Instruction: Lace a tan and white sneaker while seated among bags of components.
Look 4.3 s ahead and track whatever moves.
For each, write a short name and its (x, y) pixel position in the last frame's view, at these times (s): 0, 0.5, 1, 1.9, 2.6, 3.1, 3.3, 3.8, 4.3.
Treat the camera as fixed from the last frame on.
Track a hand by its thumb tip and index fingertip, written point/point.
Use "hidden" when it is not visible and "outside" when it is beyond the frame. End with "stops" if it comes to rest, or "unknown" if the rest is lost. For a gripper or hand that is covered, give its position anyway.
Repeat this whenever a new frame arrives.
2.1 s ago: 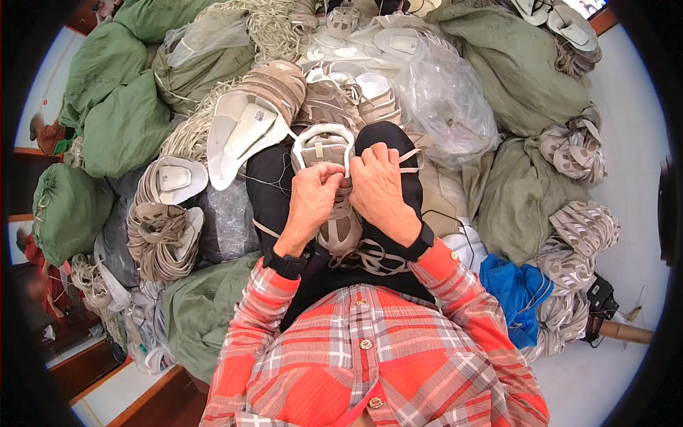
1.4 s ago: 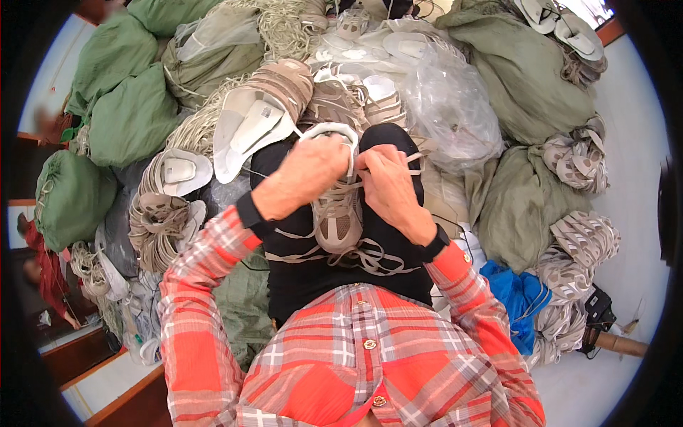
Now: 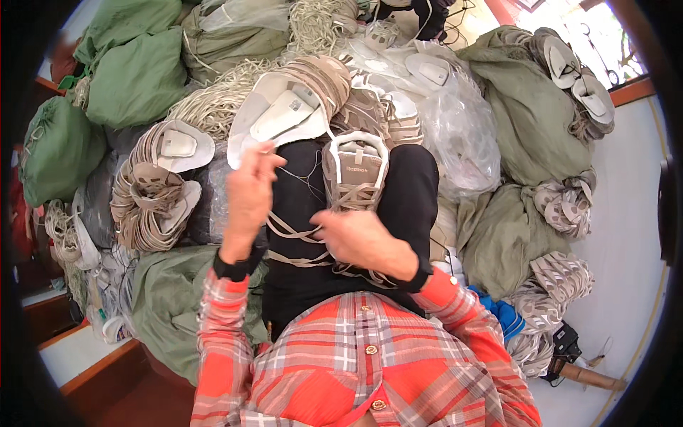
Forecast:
flat tan shoelace: (339, 207) (339, 195) (339, 196) (345, 184) (350, 197) (339, 193) (312, 205) (284, 214) (341, 221)
left hand: (272, 156)/(274, 147) (333, 173)/(327, 173) (312, 175)/(313, 191) (290, 181)/(297, 166) (325, 196)/(317, 195) (315, 190)/(313, 187) (271, 201)/(268, 199) (117, 285)/(118, 287) (101, 243)/(103, 238)
right hand: (325, 233)/(324, 222) (353, 175)/(349, 172) (371, 164)/(365, 155) (432, 138)/(424, 134) (403, 196)/(396, 191) (344, 206)/(339, 201) (321, 210)/(324, 212) (337, 197)/(344, 203) (297, 316)/(294, 310)

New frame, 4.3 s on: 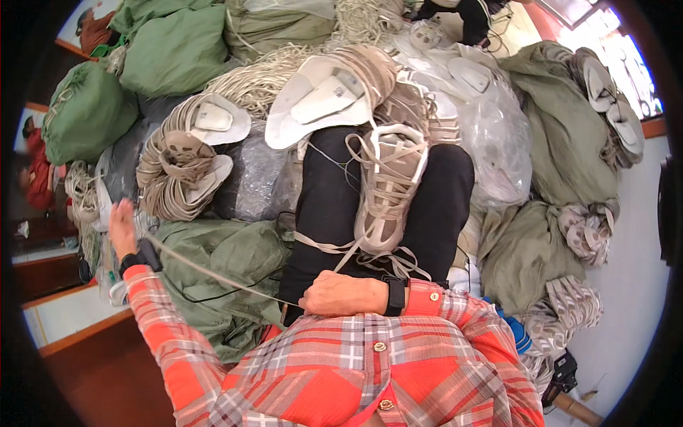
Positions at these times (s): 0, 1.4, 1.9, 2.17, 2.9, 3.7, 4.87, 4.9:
flat tan shoelace: (368, 213) (378, 184) (389, 199) (388, 193) (384, 203) (397, 201) stops
left hand: (114, 213)/(116, 208) (362, 207)/(360, 202) (371, 202)/(362, 201) (354, 200)/(345, 202) (362, 210)/(372, 197) (371, 197)/(371, 191) (397, 191)/(397, 188) (397, 192)/(396, 188)
right hand: (316, 306)/(313, 299) (381, 206)/(382, 201) (425, 165)/(417, 165) (428, 164)/(416, 164) (624, 278)/(623, 269) (442, 195)/(441, 190) (410, 208)/(413, 205) (410, 207)/(413, 204)

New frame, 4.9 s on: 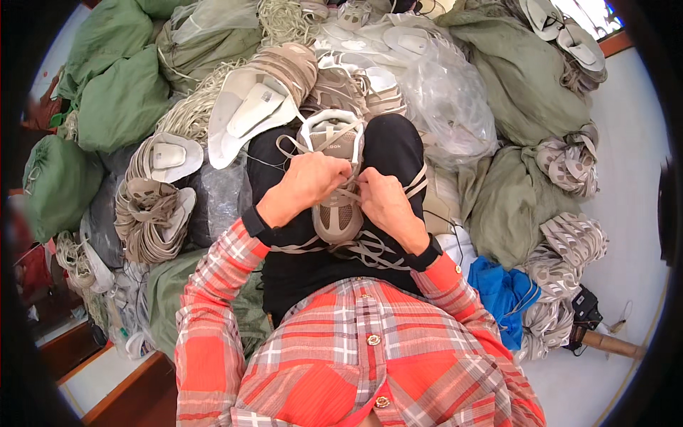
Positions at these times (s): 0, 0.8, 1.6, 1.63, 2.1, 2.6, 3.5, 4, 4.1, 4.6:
flat tan shoelace: (346, 189) (333, 186) (325, 181) (325, 181) (312, 183) (284, 216) (321, 163) (318, 170) (328, 176) (328, 181)
left hand: (343, 176)/(343, 172) (301, 186)/(301, 195) (210, 167)/(211, 175) (200, 169)/(200, 179) (67, 245)/(68, 252) (53, 206)/(56, 194) (309, 177)/(304, 177) (312, 188)/(308, 184) (311, 196)/(309, 189) (292, 177)/(295, 171)
right hand: (364, 187)/(366, 184) (357, 195)/(364, 191) (376, 188)/(384, 196) (376, 193)/(383, 199) (360, 204)/(353, 196) (299, 226)/(298, 221) (322, 205)/(322, 174) (339, 173)/(339, 168) (365, 153)/(366, 148) (343, 124)/(336, 122)

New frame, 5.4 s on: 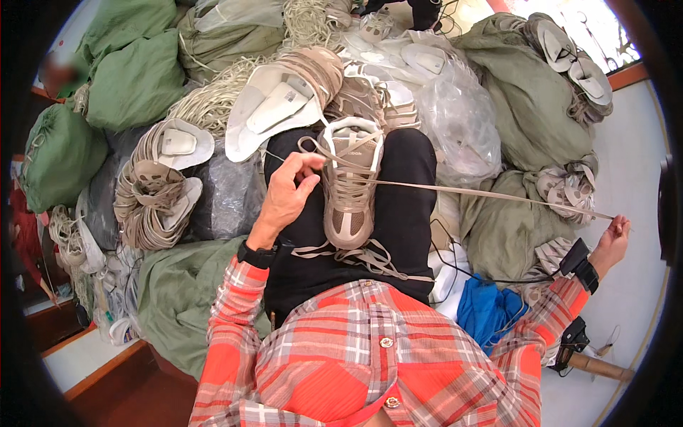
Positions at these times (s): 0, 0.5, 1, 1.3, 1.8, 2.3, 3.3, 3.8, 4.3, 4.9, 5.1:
flat tan shoelace: (363, 180) (498, 215) (320, 180) (341, 179) (344, 177) (346, 175) (351, 178) (349, 178) (353, 179) (363, 179) (361, 182)
left hand: (322, 180)/(325, 159) (482, 235)/(467, 229) (47, 208)/(48, 192) (318, 184)/(321, 179) (333, 178)/(329, 177) (333, 176)/(328, 177) (342, 176)/(341, 160) (343, 176)/(340, 159) (360, 279)/(357, 274) (328, 205)/(330, 183) (338, 177)/(338, 164)

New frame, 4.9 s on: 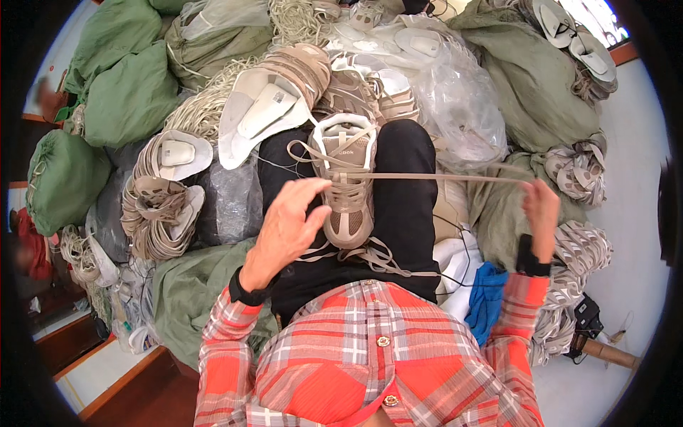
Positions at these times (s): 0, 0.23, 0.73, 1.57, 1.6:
left hand: (324, 208)/(324, 184) (333, 177)/(332, 164) (329, 179)/(331, 172) (342, 180)/(356, 167) (342, 178)/(357, 166)
right hand: (521, 185)/(523, 191) (574, 214)/(573, 207) (409, 160)/(403, 154) (378, 181)/(381, 176) (377, 181)/(381, 176)

